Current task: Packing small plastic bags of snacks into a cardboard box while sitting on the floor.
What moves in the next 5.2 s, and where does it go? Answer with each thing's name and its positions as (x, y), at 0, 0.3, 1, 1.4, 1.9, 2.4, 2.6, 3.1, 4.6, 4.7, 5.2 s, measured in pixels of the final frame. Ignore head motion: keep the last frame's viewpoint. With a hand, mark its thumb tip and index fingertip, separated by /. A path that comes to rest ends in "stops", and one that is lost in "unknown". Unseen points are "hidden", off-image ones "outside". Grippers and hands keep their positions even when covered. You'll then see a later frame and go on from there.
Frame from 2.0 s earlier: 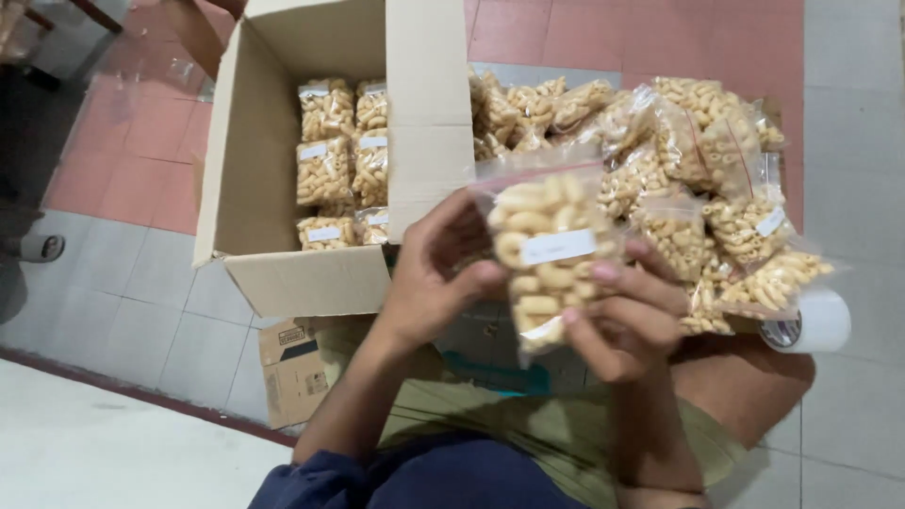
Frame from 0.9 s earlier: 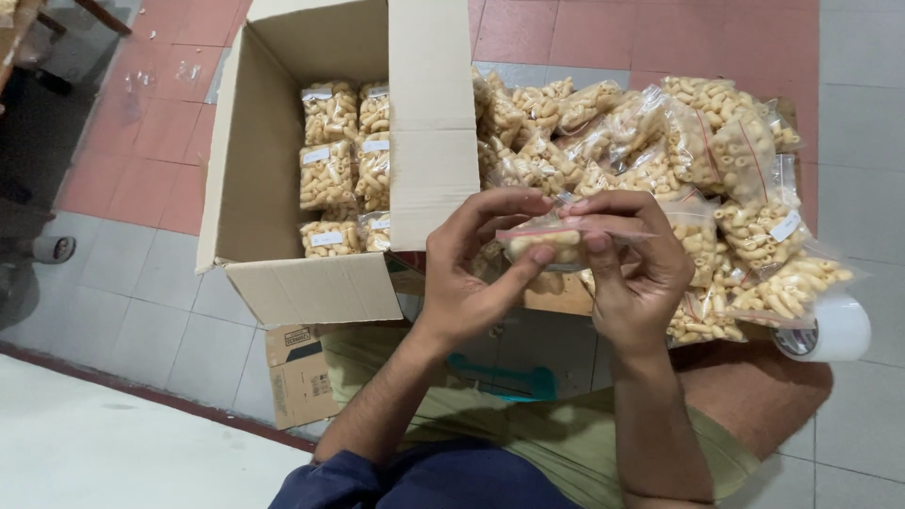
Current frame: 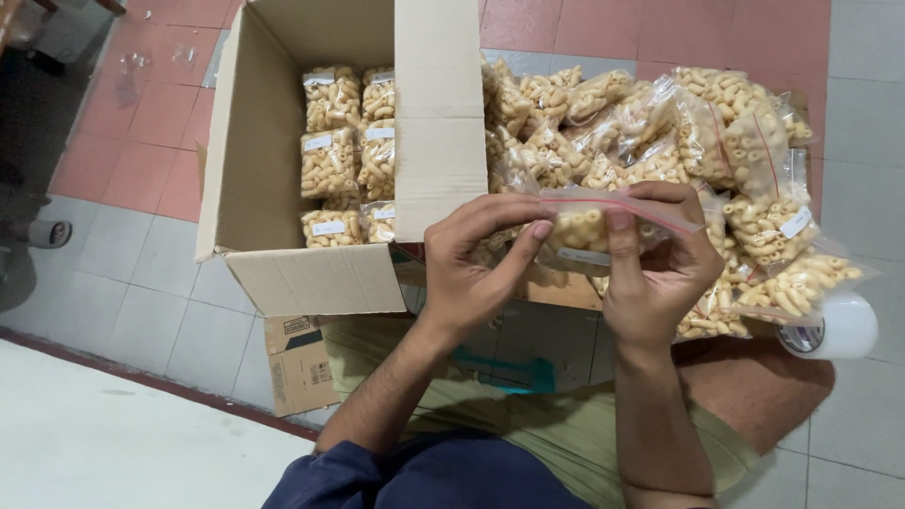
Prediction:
clear zip bag of macaroni snacks: (594, 230) (595, 230) (589, 235) (584, 240) (594, 242) (583, 240) (579, 249) (570, 237) (572, 236) (574, 237) (559, 242)
left hand: (550, 221)/(553, 210) (537, 218)/(546, 208) (532, 217)/(539, 208) (526, 217)/(537, 215) (569, 254)/(563, 212) (555, 236)/(553, 218) (551, 236)/(555, 221) (552, 237)/(553, 219) (545, 230)/(551, 217) (543, 228)/(548, 219) (520, 225)/(493, 170)
right hand: (613, 202)/(615, 203) (612, 199)/(615, 201) (602, 205)/(602, 209) (603, 212)/(601, 215) (610, 222)/(607, 222) (572, 243)/(594, 212) (563, 248)/(588, 215) (564, 232)/(578, 212) (572, 270)/(576, 232) (566, 275)/(571, 237) (529, 291)/(573, 227)

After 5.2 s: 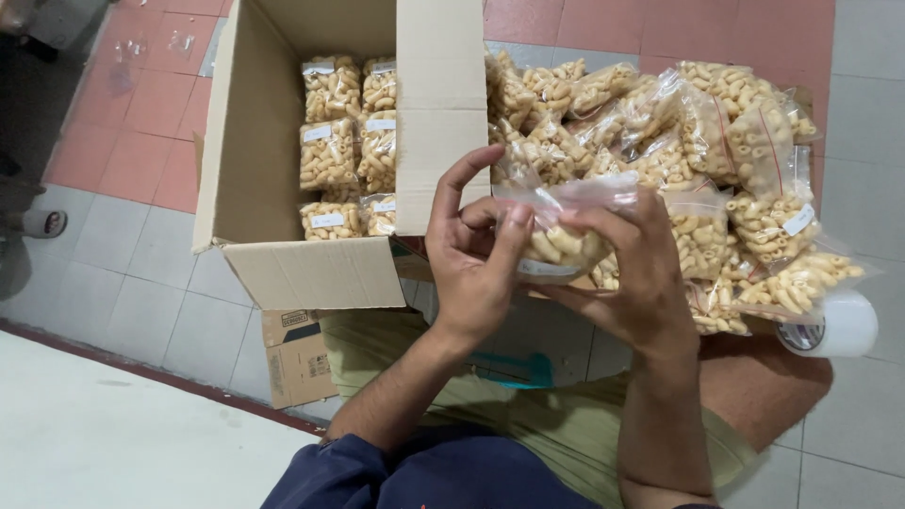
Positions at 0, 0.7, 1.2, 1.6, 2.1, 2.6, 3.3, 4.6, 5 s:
clear zip bag of macaroni snacks: (563, 230) (565, 267) (466, 290) (557, 132) (377, 209) (361, 211) (380, 209) stops
left hand: (524, 212)/(497, 156) (561, 318)/(561, 255) (423, 305)/(452, 284) (305, 226)/(304, 228) (280, 220)/(303, 230) (282, 221)/(303, 231) (305, 228)/(321, 236) stops
right hand: (531, 280)/(578, 215) (548, 296)/(596, 248) (506, 326)/(511, 282) (622, 155)/(590, 151) (395, 193)/(381, 176) (395, 214)/(392, 213) (652, 147)/(638, 184) (655, 203)/(661, 202) (663, 186)/(732, 181)

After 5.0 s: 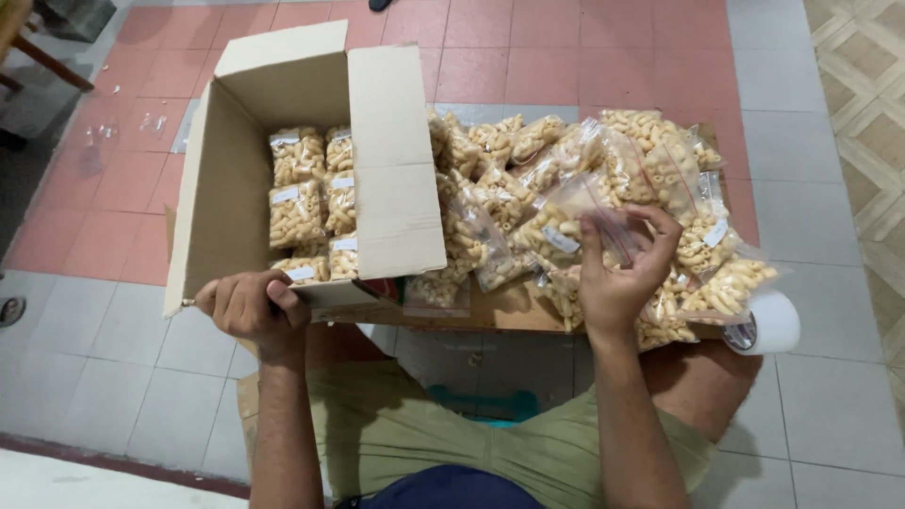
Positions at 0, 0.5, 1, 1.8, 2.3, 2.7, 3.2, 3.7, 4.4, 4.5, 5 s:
clear zip bag of macaroni snacks: (566, 229) (567, 237) (563, 256) (532, 269) (538, 269) (537, 274) (541, 280) (550, 297) (545, 279) (541, 279) (474, 332)
left hand: (278, 285)/(289, 289) (277, 286)/(290, 289) (367, 293)/(362, 281) (499, 262)/(500, 263) (516, 279)/(509, 270) (519, 287)/(510, 278) (522, 288)/(512, 275) (534, 301)/(535, 273) (530, 307)/(505, 244) (526, 310)/(501, 247) (432, 363)/(413, 314)
right hand: (585, 216)/(638, 208) (568, 225)/(631, 193) (557, 246)/(555, 248) (502, 302)/(508, 277) (507, 306)/(532, 260) (515, 292)/(536, 261) (517, 300)/(542, 265) (521, 311)/(538, 281) (523, 300)/(572, 242) (519, 303)/(566, 242) (485, 370)/(486, 297)

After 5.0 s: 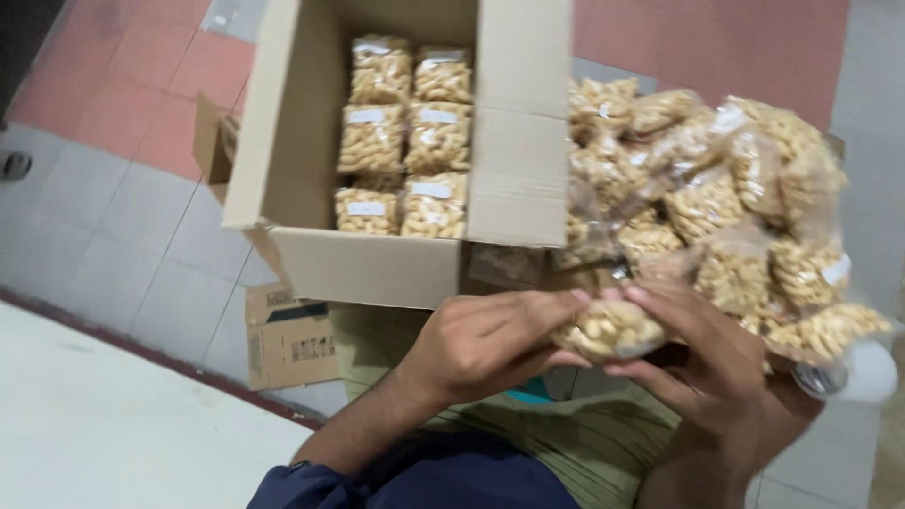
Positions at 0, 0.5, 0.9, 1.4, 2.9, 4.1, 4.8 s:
clear zip bag of macaroni snacks: (611, 328) (586, 141) (360, 213) (347, 208) (363, 207) stops
clear zip bag of macaroni snacks: (810, 184) (810, 184) (810, 184) (810, 184) (810, 184) (852, 221) (758, 220)
left hand: (581, 360)/(582, 305) (335, 243)/(362, 235) (341, 275)/(356, 244) (355, 248)/(355, 236) (365, 238)/(363, 235) stops
right hand: (605, 369)/(631, 293) (555, 177)/(600, 94) (361, 225)/(341, 188) (353, 200)/(340, 179) (752, 239)/(770, 219) (904, 258)/outside (825, 255)/outside

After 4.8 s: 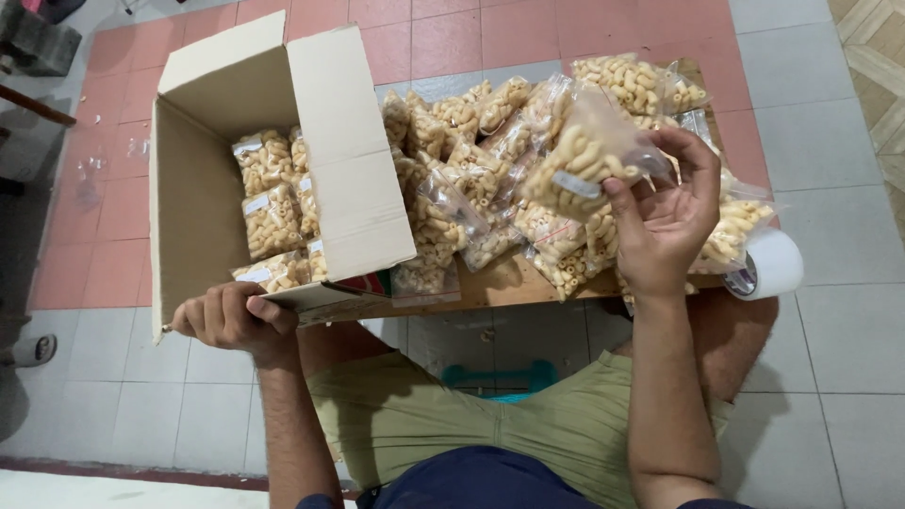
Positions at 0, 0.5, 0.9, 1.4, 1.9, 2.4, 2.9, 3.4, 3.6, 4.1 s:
clear zip bag of macaroni snacks: (583, 163) (545, 187) (515, 245) (524, 249) (516, 238) (521, 250) (523, 249) (528, 245) (528, 249) (521, 259)
left hand: (255, 303)/(260, 301) (314, 307)/(308, 305) (503, 278)/(473, 242) (520, 281)/(493, 253) (496, 262)/(486, 238) (504, 249)/(503, 240) (506, 259)/(485, 212) (495, 257)/(481, 222) (488, 248)/(490, 240) (481, 256)/(485, 263)
right hand: (611, 174)/(674, 130) (565, 206)/(608, 172) (547, 247)/(557, 233) (559, 222)/(553, 219) (566, 232)/(558, 211) (531, 252)/(567, 226) (523, 269)/(521, 244) (510, 285)/(501, 260) (512, 285)/(503, 258) (499, 310)/(504, 252)

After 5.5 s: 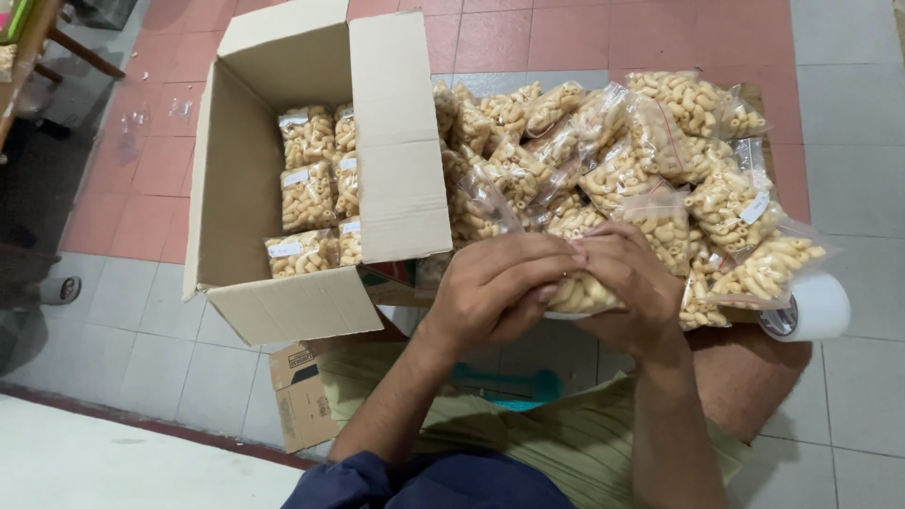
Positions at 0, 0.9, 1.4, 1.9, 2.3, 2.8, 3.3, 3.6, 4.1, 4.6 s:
clear zip bag of macaroni snacks: (580, 288) (553, 294) (456, 340) (354, 100) (345, 122) (342, 125) (313, 125) (325, 125) stops
left hand: (558, 285)/(577, 260) (521, 336)/(512, 265) (366, 363)/(374, 326) (274, 271)/(287, 278) (269, 276)/(285, 280) (286, 278)/(294, 277) (296, 276)/(295, 278) (310, 277)/(302, 279) (306, 283)/(300, 281) (297, 284)/(294, 285)
right hand: (541, 294)/(568, 265) (504, 308)/(554, 229) (445, 325)/(449, 311) (344, 147)/(375, 102) (347, 143)/(310, 91) (350, 148)/(315, 95) (296, 150)/(284, 90) (303, 214)/(298, 169) (552, 314)/(530, 318) (665, 303)/(641, 331)

